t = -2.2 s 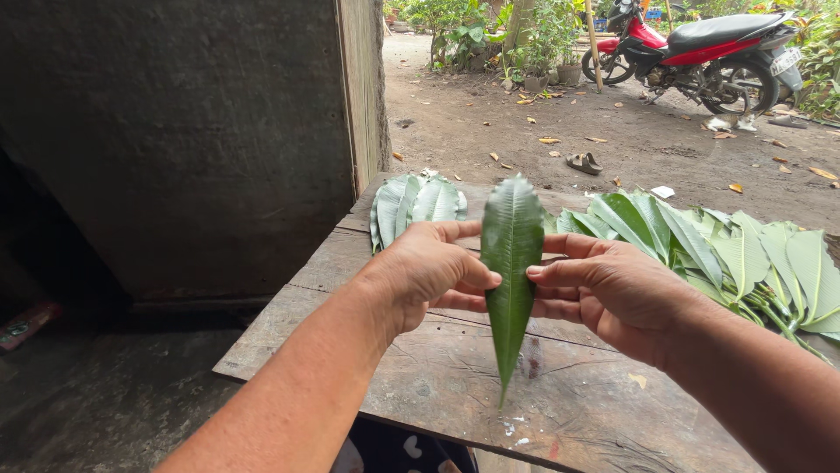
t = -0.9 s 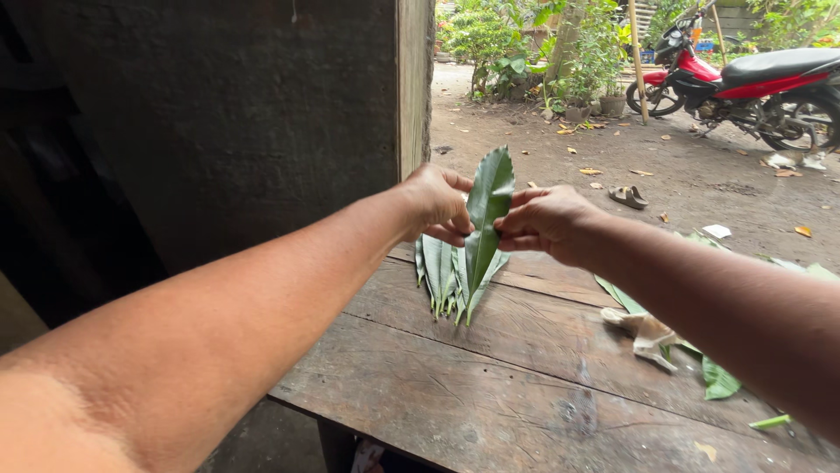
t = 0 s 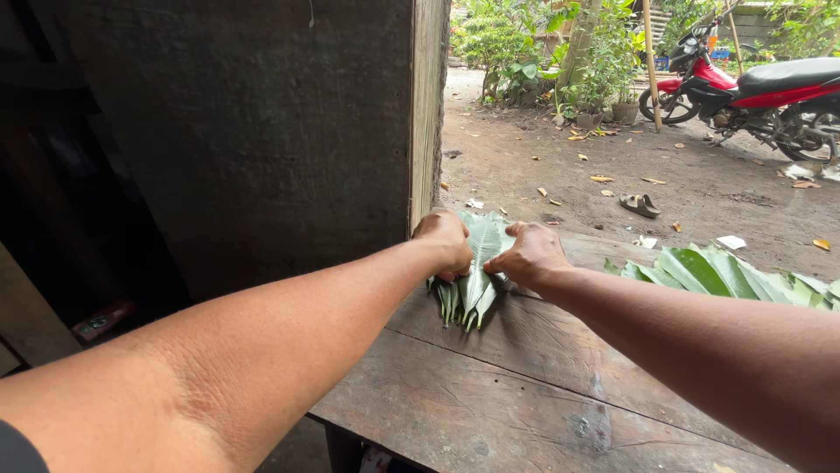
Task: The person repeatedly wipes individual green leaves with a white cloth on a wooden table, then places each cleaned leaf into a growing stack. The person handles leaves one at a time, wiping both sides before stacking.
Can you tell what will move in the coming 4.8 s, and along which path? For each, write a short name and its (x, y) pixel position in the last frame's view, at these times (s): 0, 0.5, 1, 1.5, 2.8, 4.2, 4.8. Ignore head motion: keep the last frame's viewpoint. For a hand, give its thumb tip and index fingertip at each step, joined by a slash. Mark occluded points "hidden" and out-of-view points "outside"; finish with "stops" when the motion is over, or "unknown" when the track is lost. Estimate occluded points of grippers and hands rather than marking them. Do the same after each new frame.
long green leaf with wavy edges: hidden hidden hidden hidden hidden (807, 246) (773, 271)
left hand: (468, 270)/(464, 244) (467, 239)/(460, 243) (523, 248)/(520, 229) (580, 263)/(576, 244) (782, 305)/(770, 283) outside/(782, 231) outside
right hand: (483, 267)/(510, 229) (502, 253)/(500, 249) (552, 255)/(546, 243) (617, 266)/(607, 256) outside/(818, 290) outside outside

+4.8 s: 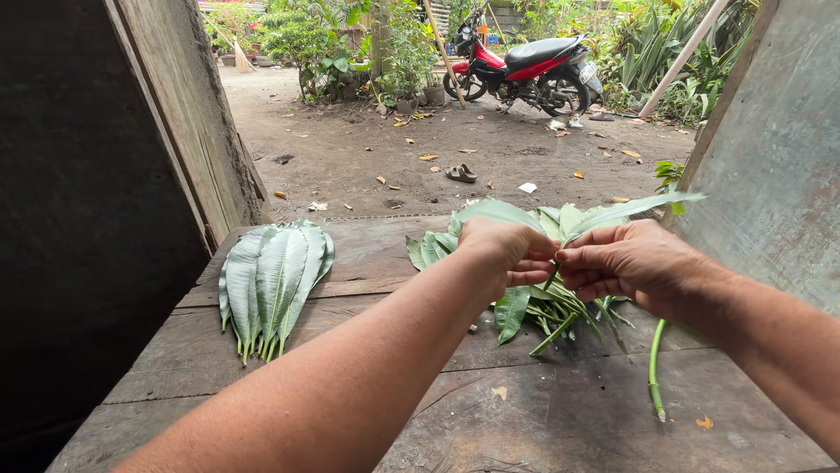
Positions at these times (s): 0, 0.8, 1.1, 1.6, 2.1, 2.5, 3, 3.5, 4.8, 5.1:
long green leaf with wavy edges: (499, 214) (464, 237) (454, 233) (485, 234) (516, 228) (544, 235) (549, 243) (516, 251) (363, 341) (356, 348)
green leaf on a short stem: (630, 209) (589, 224) (590, 218) (588, 211) hidden hidden hidden hidden (528, 258) (528, 258)
left hand: (555, 243)/(549, 247) (532, 250)/(527, 251) (533, 246)/(528, 246) (550, 276)/(510, 259) (556, 293)/(522, 247) (555, 313)/(537, 264) (543, 278)/(523, 261) (499, 265)/(495, 229) (335, 362)/(344, 317) (329, 379)/(336, 319)
right hand: (569, 254)/(564, 259) (564, 246)/(552, 253) (559, 244)/(548, 250) (562, 239)/(554, 249) (564, 219)/(556, 237) (565, 234)/(552, 233) (572, 242)/(557, 239) (540, 250)/(523, 249) (381, 344)/(375, 339) (363, 356)/(371, 332)

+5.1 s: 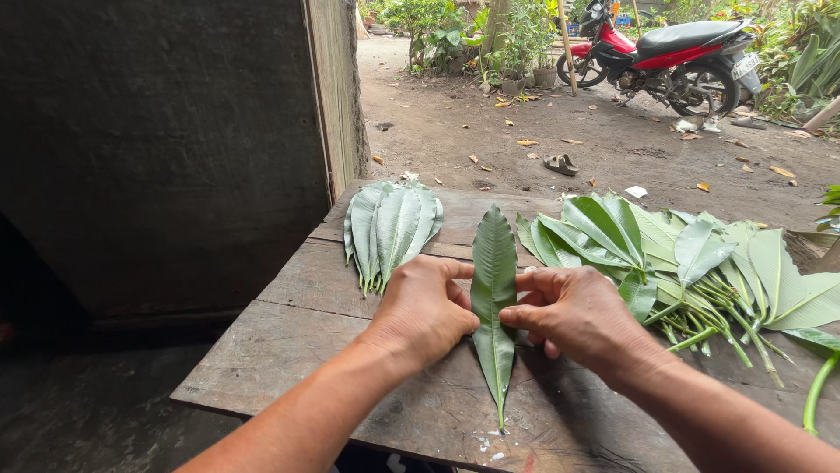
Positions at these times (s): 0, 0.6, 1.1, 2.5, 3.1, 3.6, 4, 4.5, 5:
long green leaf with wavy edges: (495, 305) (490, 318) (492, 318) (490, 314) (486, 312) (490, 327) (489, 322) stops
small white cloth: (608, 290) (608, 290) (552, 281) (503, 333) (490, 342) (483, 276) (481, 252) (507, 241) (507, 312)
left hand: (474, 324)/(481, 275) (473, 326)/(477, 298) (500, 368)/(467, 304) (483, 424)/(456, 319) (490, 430)/(452, 333) (492, 436)/(475, 297) (490, 437)/(471, 309) stops
right hand: (501, 314)/(504, 295) (496, 319)/(506, 291) (546, 278)/(547, 273) (499, 335)/(496, 331) (484, 346)/(483, 334) (487, 275)/(482, 269) (488, 253)/(483, 246) (518, 242)/(516, 242) (506, 307)/(514, 312)

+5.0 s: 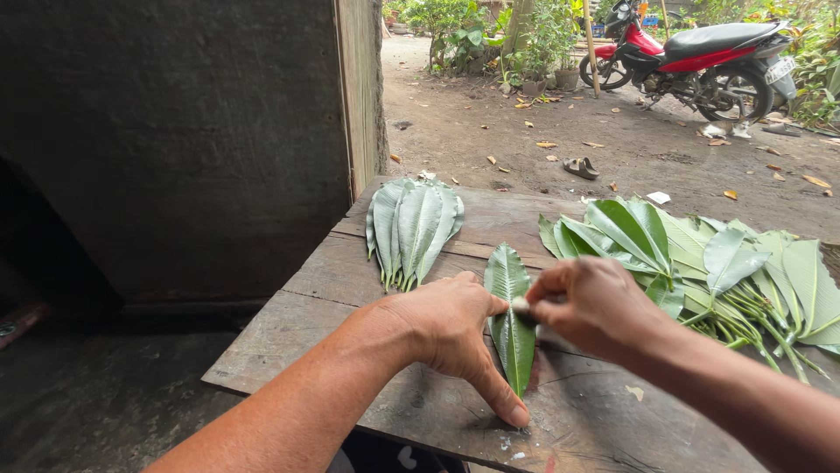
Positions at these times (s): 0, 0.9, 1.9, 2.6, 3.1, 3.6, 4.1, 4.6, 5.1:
long green leaf with wavy edges: (509, 318) (505, 301) (512, 327) (509, 320) (510, 319) (508, 311) (510, 320) stops
small white cloth: (529, 313) (506, 344) (488, 262) (544, 233) (571, 243) (619, 260) stops
left hand: (509, 434)/(490, 310) (516, 431)/(474, 323) (515, 437)/(482, 336) (515, 434)/(482, 325) (511, 432)/(479, 325) (524, 395)/(486, 333) (511, 323)/(480, 275) stops
right hand: (527, 309)/(535, 314) (505, 347)/(496, 330) (493, 257)/(490, 250) (555, 233)/(554, 233) (549, 299)/(540, 290) (524, 335)/(516, 320) (521, 319)/(516, 309) (528, 301)/(523, 280) (521, 312)/(528, 290)

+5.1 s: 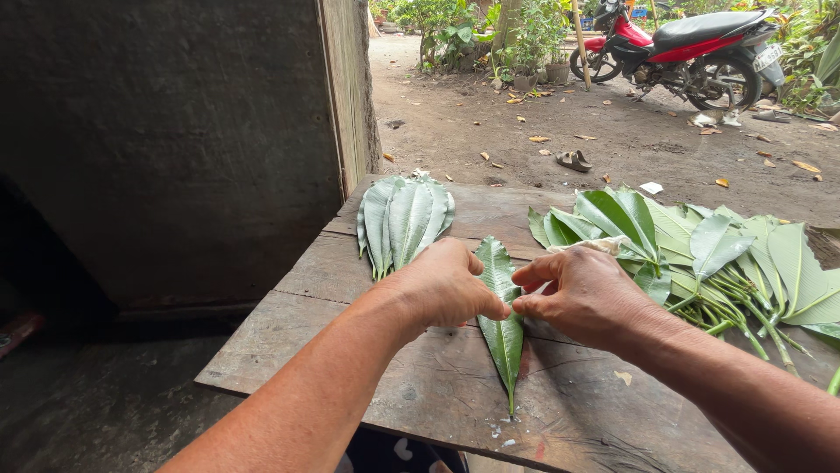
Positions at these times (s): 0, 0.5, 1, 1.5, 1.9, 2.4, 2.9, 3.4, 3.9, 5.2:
long green leaf with wavy edges: (500, 317) (498, 321) (497, 323) (510, 264) (503, 293) (497, 307) (492, 304) (487, 298) (491, 315) (492, 316)
small white cloth: (597, 246) (597, 246) (597, 246) (597, 246) (597, 246) (558, 247) (536, 268) (482, 322) (473, 256) (473, 257)
left hand: (506, 317)/(474, 271) (507, 322)/(480, 278) (519, 317)/(506, 304) (495, 278)/(500, 246) (487, 313)/(476, 268) (506, 325)/(485, 288) (506, 369)/(475, 308) (502, 407)/(472, 292) (501, 410)/(459, 324) (500, 412)/(446, 323)
right hand: (510, 303)/(517, 281) (502, 293)/(504, 259) (492, 276)/(492, 244) (527, 243)/(525, 224) (516, 294)/(525, 253) (551, 255)/(550, 241) (534, 272)/(524, 261) (493, 330)/(486, 323) (486, 260)/(476, 253) (485, 258)/(477, 254)

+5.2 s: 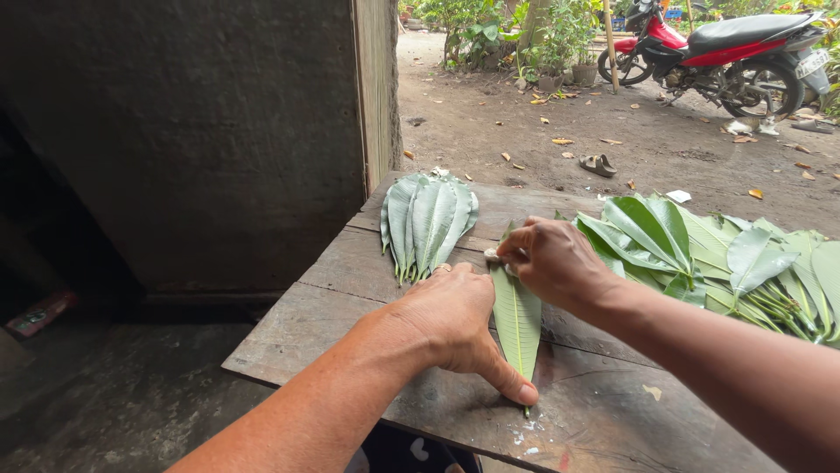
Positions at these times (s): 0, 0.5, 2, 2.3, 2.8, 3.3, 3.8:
long green leaf with wavy edges: (516, 317) (515, 308) (509, 265) (525, 280) (530, 286) (532, 296) (524, 297)
small white cloth: (497, 256) (549, 311) (561, 259) (561, 259) (561, 259) hidden hidden
left hand: (521, 414)/(467, 321) (518, 412)/(459, 331) (545, 319)/(512, 305) (555, 343)/(523, 309) (544, 339)/(514, 329) (545, 288)/(521, 262) (528, 290)/(532, 259)
right hand: (508, 258)/(500, 254) (533, 304)/(522, 298) (543, 286)/(537, 288) (551, 274)/(542, 271) (554, 288)/(547, 274) (549, 278)/(537, 261) (552, 273)/(527, 259)

